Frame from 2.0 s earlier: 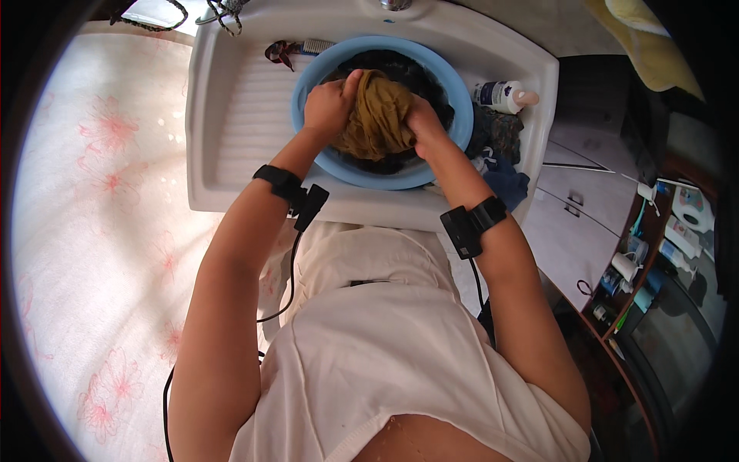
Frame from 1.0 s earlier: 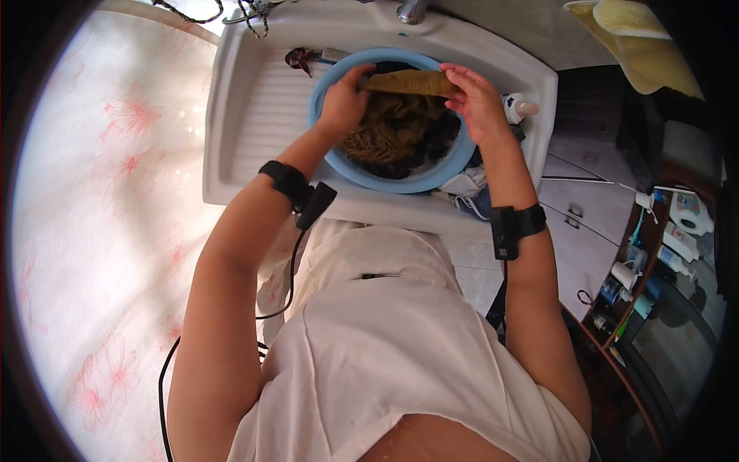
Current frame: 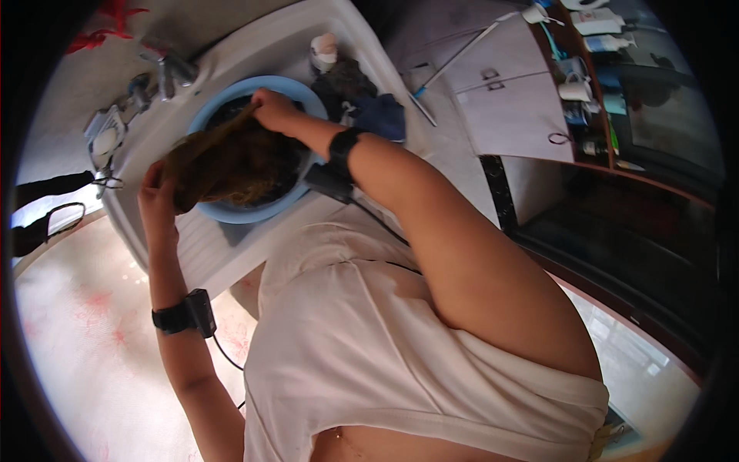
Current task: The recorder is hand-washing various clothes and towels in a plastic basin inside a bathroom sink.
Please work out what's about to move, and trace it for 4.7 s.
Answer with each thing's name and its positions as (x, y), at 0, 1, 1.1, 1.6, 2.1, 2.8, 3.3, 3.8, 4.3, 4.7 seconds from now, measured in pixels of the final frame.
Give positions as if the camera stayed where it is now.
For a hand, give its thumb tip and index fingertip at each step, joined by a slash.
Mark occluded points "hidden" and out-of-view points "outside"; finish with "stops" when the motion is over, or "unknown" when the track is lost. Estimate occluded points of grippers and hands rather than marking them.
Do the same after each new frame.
mustard-brown garment: (222, 162) (231, 163) (224, 161) (221, 172) (179, 154) (166, 132) (215, 152) (224, 167) (223, 166) (218, 181)
left hand: (172, 174)/(170, 160) (179, 184)/(184, 174) (174, 175)/(178, 166) (168, 148)/(174, 141) (181, 159)/(176, 145) (94, 172)/(108, 135) (199, 178)/(200, 170) (211, 195)/(212, 185) (208, 196)/(210, 186) (209, 211)/(210, 202)
right hand: (257, 113)/(256, 105) (214, 129)/(214, 124) (196, 127)/(194, 121) (200, 182)/(176, 155) (117, 152)/(107, 142) (180, 77)/(176, 76) (203, 129)/(199, 112) (215, 148)/(213, 140) (204, 143)/(209, 147) (206, 167)/(208, 158)

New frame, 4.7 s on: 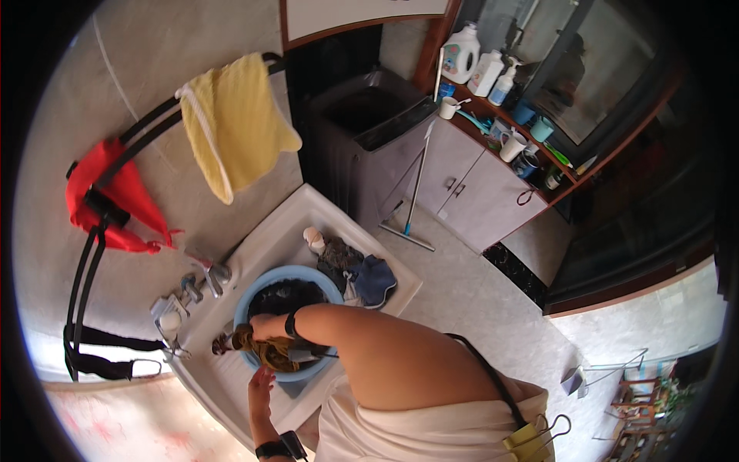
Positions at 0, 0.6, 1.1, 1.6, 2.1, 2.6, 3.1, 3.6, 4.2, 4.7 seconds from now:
mustard-brown garment: (269, 350) (234, 321) (243, 301) (263, 317) (261, 306) (269, 322) (273, 331) (282, 329) (293, 334) (280, 323)
left hand: (268, 371)/(266, 366) (271, 336)/(255, 326) (233, 335)/(228, 324) (292, 347)/(254, 338) (248, 335)/(248, 327) (266, 321)/(256, 310) (252, 336)/(244, 329) (286, 345)/(268, 325) (304, 349)/(304, 351) (277, 342)/(270, 333)
right hand: (256, 341)/(256, 334) (214, 323)/(208, 324) (223, 279)/(216, 282) (241, 314)/(236, 313) (236, 268)/(234, 278) (268, 300)/(269, 319) (270, 311)/(270, 310) (282, 325)/(267, 312) (284, 317)/(274, 307) (282, 307)/(275, 297)

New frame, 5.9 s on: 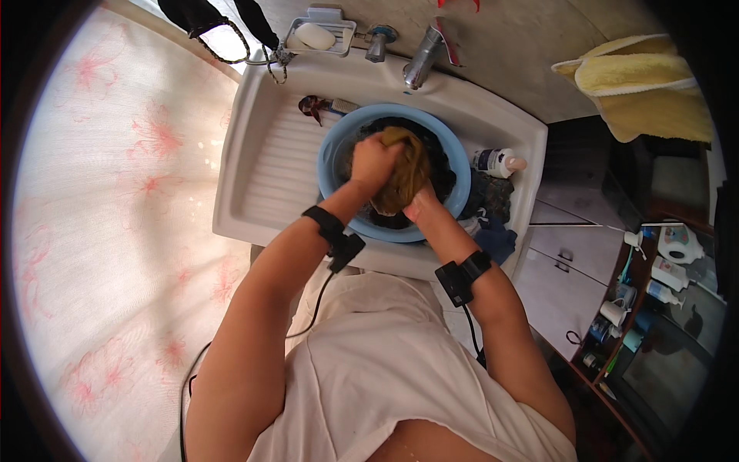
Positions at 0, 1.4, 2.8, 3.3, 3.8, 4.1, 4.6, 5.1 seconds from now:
left hand: (405, 144)/(396, 139) (355, 180)/(355, 173) (376, 145)/(396, 154) (389, 159)/(410, 159) (385, 162)/(395, 168) (391, 164)/(394, 146) (368, 150)/(383, 166) (390, 151)/(393, 160)
right hand: (410, 157)/(394, 154) (382, 171)/(389, 157) (445, 173)/(416, 161) (444, 162)/(420, 156) (443, 151)/(419, 150) (436, 147)/(415, 148) (440, 139)/(421, 134) (450, 151)/(425, 144)

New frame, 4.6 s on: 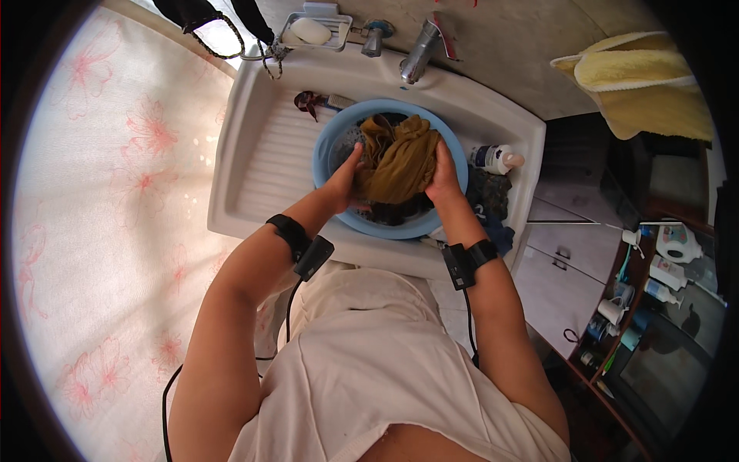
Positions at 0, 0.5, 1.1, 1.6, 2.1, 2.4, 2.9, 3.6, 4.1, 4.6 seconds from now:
mustard-brown garment: (398, 162) (405, 170) (400, 170) (392, 169) (393, 179) (390, 185) (377, 192) (260, 168) (263, 178) (263, 178)
black garment: (398, 209) (398, 209) (398, 209) (398, 209) (398, 209) (398, 209) (398, 209) (398, 209) (384, 167) (386, 168)
left hand: (365, 146)/(379, 162) (387, 147)/(389, 156) (400, 166)/(388, 156) (402, 161)/(385, 157) (404, 179)/(388, 174) (399, 188)/(384, 181) (382, 195)/(367, 189) (281, 194)/(273, 188) (324, 163)/(319, 170) (377, 150)/(369, 161)
right hand: (438, 135)/(419, 130) (447, 147)/(422, 140) (425, 151)/(406, 152) (418, 151)/(393, 152) (402, 158)/(385, 161) (393, 167)/(380, 171) (383, 176)/(373, 179) (388, 168)/(388, 158) (384, 171)/(385, 163) (434, 152)/(422, 140)

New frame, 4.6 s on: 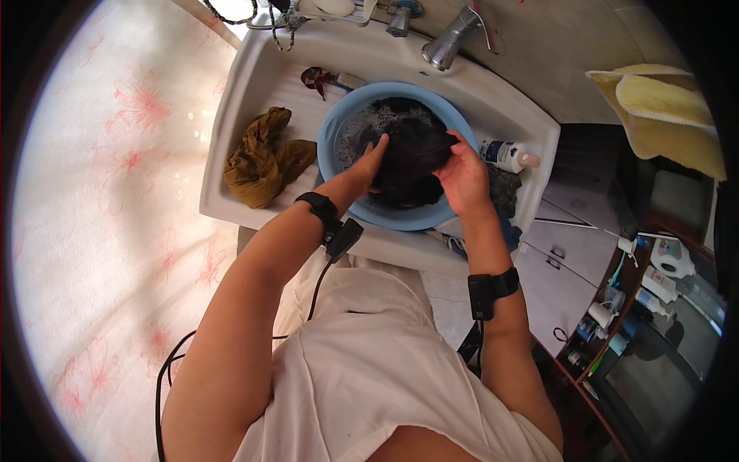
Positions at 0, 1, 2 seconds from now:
black garment: (410, 159) (427, 151) (420, 100)
left hand: (387, 136)/(375, 146) (416, 138)/(399, 133) (379, 178)/(378, 139)
right hand: (453, 145)/(441, 130) (411, 142)/(393, 140) (393, 168)/(397, 136)

